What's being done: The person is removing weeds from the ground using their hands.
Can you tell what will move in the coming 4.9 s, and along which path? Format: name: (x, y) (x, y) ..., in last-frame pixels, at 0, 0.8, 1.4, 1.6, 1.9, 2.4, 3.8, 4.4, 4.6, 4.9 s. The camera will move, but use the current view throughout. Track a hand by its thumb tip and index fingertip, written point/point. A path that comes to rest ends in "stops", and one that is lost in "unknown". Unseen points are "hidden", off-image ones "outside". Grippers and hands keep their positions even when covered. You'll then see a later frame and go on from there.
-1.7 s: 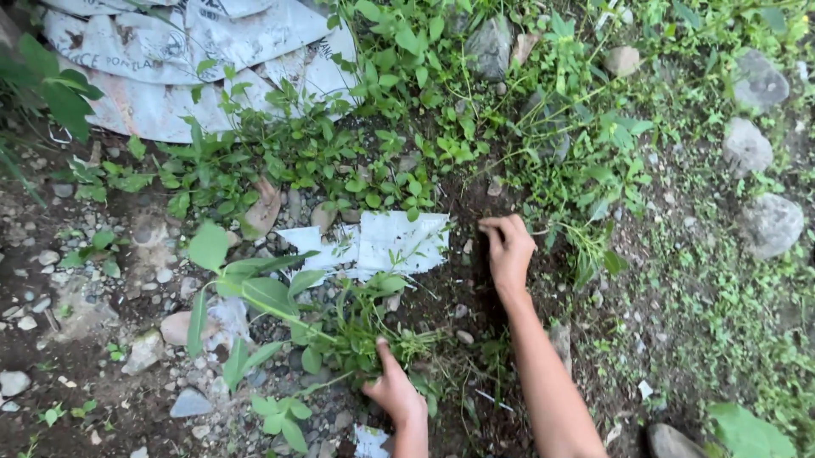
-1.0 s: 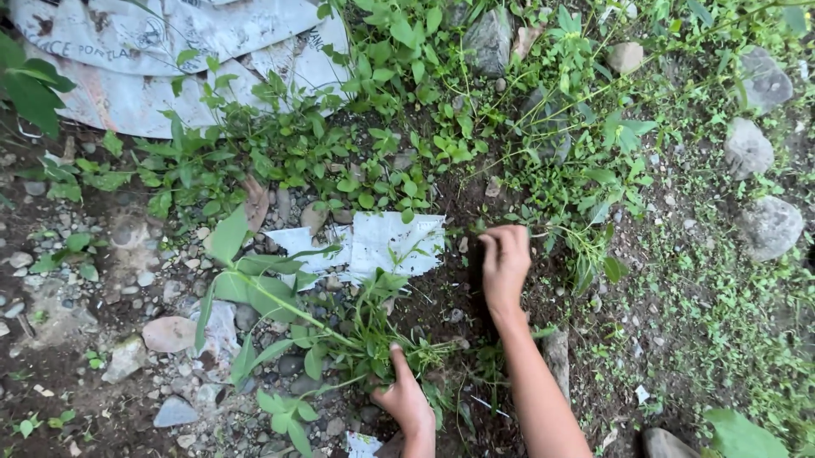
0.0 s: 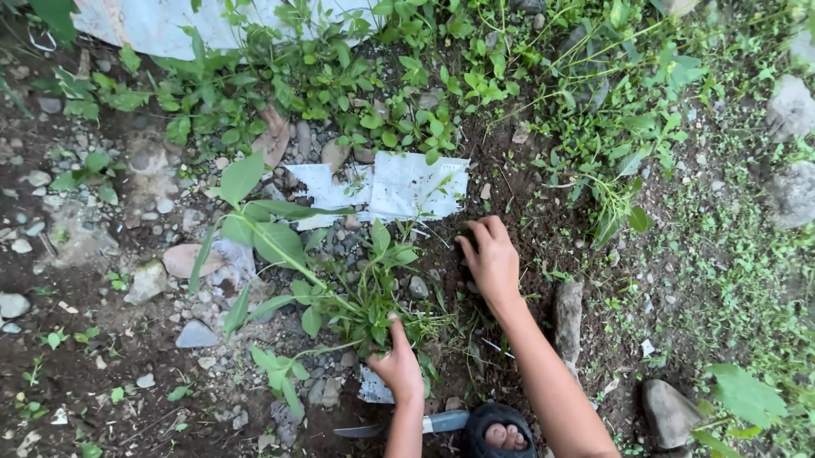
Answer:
bunch of leafy green weeds: (334, 294) (340, 295) (344, 296) (347, 292) (333, 304) (344, 301) (406, 275) (451, 233) (396, 246) (393, 255)
small green weed sprigs: hidden hidden hidden hidden (455, 273) hidden (545, 291) (587, 312) (550, 316) (499, 309)
left hand: (391, 317)/(387, 314) (393, 319)/(385, 314) (398, 319)/(391, 313) (401, 318)/(396, 313) (386, 320)/(381, 316) (399, 324)/(392, 319) (462, 323)/(457, 322) (488, 314)/(460, 290) (445, 311)/(428, 300) (439, 314)/(428, 306)
right hand: (465, 236)/(471, 226) (497, 222)/(498, 218) (486, 270)/(484, 261) (470, 274)/(471, 263) (454, 273)/(453, 269) (436, 302)/(431, 299) (544, 288)/(542, 272) (565, 303)/(564, 298) (542, 311)/(536, 296) (502, 307)/(504, 293)

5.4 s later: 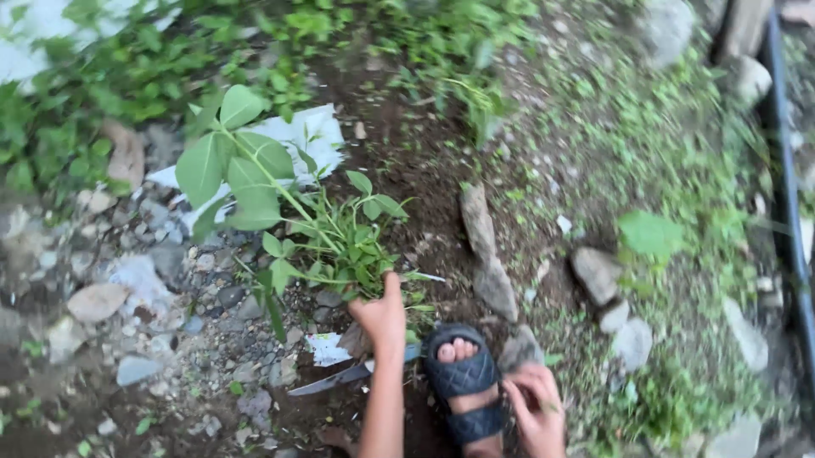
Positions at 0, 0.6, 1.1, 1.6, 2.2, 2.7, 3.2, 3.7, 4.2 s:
bunch of leafy green weeds: (318, 229) (417, 228) (477, 249) (501, 266) (492, 289) (480, 290) (470, 291) (517, 214) (611, 159)
small green weed sprigs: (548, 406) (743, 441) (645, 365) (672, 361) (638, 352) (595, 341) (582, 311) (583, 310) (614, 259)
left hand: (387, 273)/(375, 267) (471, 286)/(454, 271) (520, 314)/(504, 300) (538, 323)/(526, 313) (537, 338)/(519, 326) (530, 336)/(512, 324) (519, 323)/(505, 312) (568, 272)/(549, 259) (583, 244)/(565, 229)
right hand: (502, 388)/(506, 382) (708, 401)/(713, 396) (628, 360)/(638, 354) (659, 353)/(661, 348) (636, 355)/(643, 347) (603, 338)/(601, 327) (592, 316)/(589, 305) (595, 316)/(591, 304) (605, 263)/(602, 247)

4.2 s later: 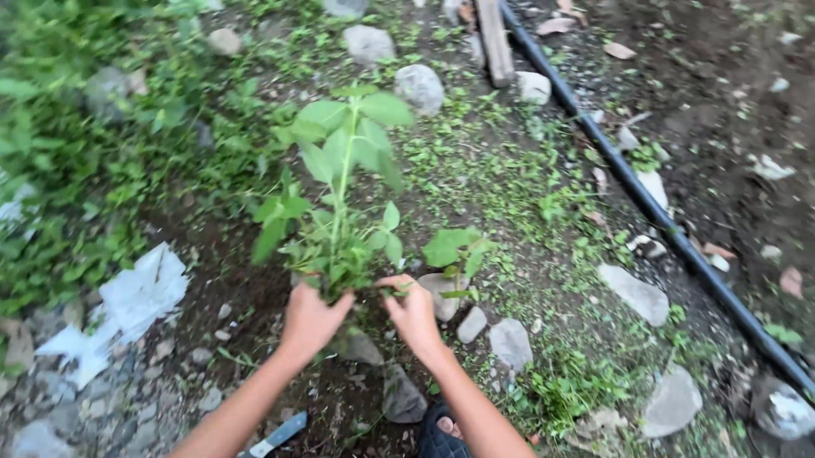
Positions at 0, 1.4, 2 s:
bunch of leafy green weeds: (339, 216) (666, 411) hidden
knife with a blue handle: (261, 448) (261, 448) (276, 440)
left hand: (349, 293)/(338, 283) (444, 370)/(440, 357) outside
right hand: (389, 298)/(383, 285) (474, 375)/(479, 370) (278, 444)/(273, 429)

